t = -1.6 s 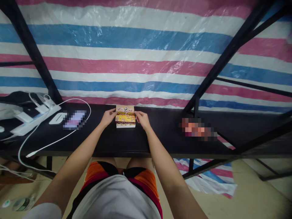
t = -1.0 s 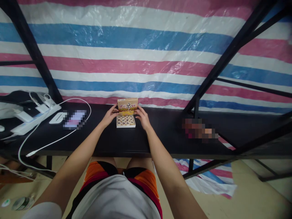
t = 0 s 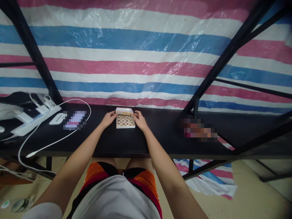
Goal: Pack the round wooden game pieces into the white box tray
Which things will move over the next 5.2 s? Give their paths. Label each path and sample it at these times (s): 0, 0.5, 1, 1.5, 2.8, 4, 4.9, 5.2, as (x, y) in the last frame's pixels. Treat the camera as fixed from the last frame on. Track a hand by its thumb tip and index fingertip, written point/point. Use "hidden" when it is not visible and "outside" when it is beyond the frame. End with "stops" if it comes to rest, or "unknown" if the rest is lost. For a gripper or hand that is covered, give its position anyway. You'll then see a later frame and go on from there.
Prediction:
right hand: (132, 115)/(134, 111) (132, 114)/(130, 115) (131, 115)/(131, 113) (130, 114)/(131, 111) (131, 115)/(130, 112) (128, 116)/(127, 117) (127, 116)/(126, 115) (127, 116)/(125, 115)

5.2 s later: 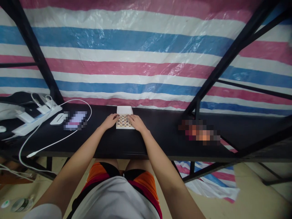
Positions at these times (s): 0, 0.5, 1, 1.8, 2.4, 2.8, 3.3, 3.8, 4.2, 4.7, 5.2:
round wooden game piece: (130, 116) (138, 117) (137, 117) hidden hidden hidden (135, 117) stops
round wooden game piece: hidden hidden hidden hidden hidden hidden hidden hidden (131, 122) (132, 121) (136, 119)
right hand: (128, 117)/(126, 116) (140, 119)/(137, 115) (139, 120)/(136, 116) (131, 120)/(131, 118) (138, 117)/(137, 116) (137, 119)/(136, 118) (136, 120)/(134, 116) (136, 119)/(134, 116) (131, 122)/(128, 121) (131, 121)/(130, 119) (138, 117)/(137, 115)

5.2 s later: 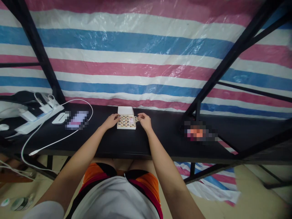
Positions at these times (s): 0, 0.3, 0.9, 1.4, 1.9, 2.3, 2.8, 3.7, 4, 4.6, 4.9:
round wooden game piece: hidden hidden hidden hidden hidden (130, 123) (132, 119) (141, 125) (140, 126) (138, 127) (137, 127)
right hand: (139, 118)/(138, 115) (138, 120)/(136, 119) (142, 120)/(138, 119) (134, 121)/(131, 120) (130, 122)/(129, 124) (127, 122)/(127, 123) (131, 119)/(130, 119) (144, 118)/(143, 120) (141, 120)/(141, 121) (141, 118)/(139, 118) (135, 115)/(135, 113)

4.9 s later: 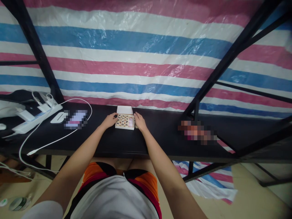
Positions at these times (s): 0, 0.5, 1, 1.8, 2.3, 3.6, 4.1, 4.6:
round wooden game piece: hidden hidden hidden (127, 124) (129, 123) (138, 117) stops
right hand: (135, 114)/(135, 112) (134, 113)/(134, 112) (130, 114)/(131, 113) (126, 128)/(125, 125) (127, 126)/(126, 124) (143, 121)/(137, 117) (135, 119)/(133, 117) (127, 123)/(127, 123)

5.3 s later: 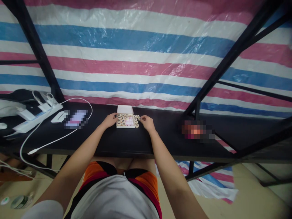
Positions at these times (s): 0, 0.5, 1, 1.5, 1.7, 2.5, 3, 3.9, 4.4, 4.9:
round wooden game piece: hidden hidden hidden hidden hidden hidden (129, 118) (141, 116) (142, 122) (140, 122)
right hand: (140, 120)/(140, 119) (137, 116)/(136, 116) (124, 122)/(123, 121) (125, 123)/(124, 122) (125, 123)/(124, 121) (135, 116)/(134, 118) (128, 120)/(127, 120) (140, 118)/(138, 117) (141, 123)/(140, 118) (142, 122)/(140, 118)

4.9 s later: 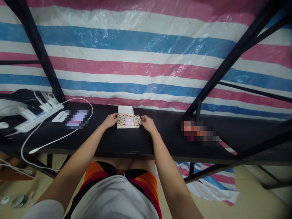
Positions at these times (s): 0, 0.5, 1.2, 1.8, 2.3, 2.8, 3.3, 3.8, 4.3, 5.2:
round wooden game piece: hidden hidden hidden (125, 124) (127, 122) (145, 121) (146, 123) (142, 126) stops
right hand: (143, 122)/(141, 118) (143, 121)/(141, 118) (123, 127)/(123, 126) (124, 126)/(125, 126) (126, 124)/(125, 125) (145, 120)/(143, 121) (146, 122)/(145, 122) (145, 121)/(142, 122) (143, 121)/(141, 121) (120, 128)/(119, 126)

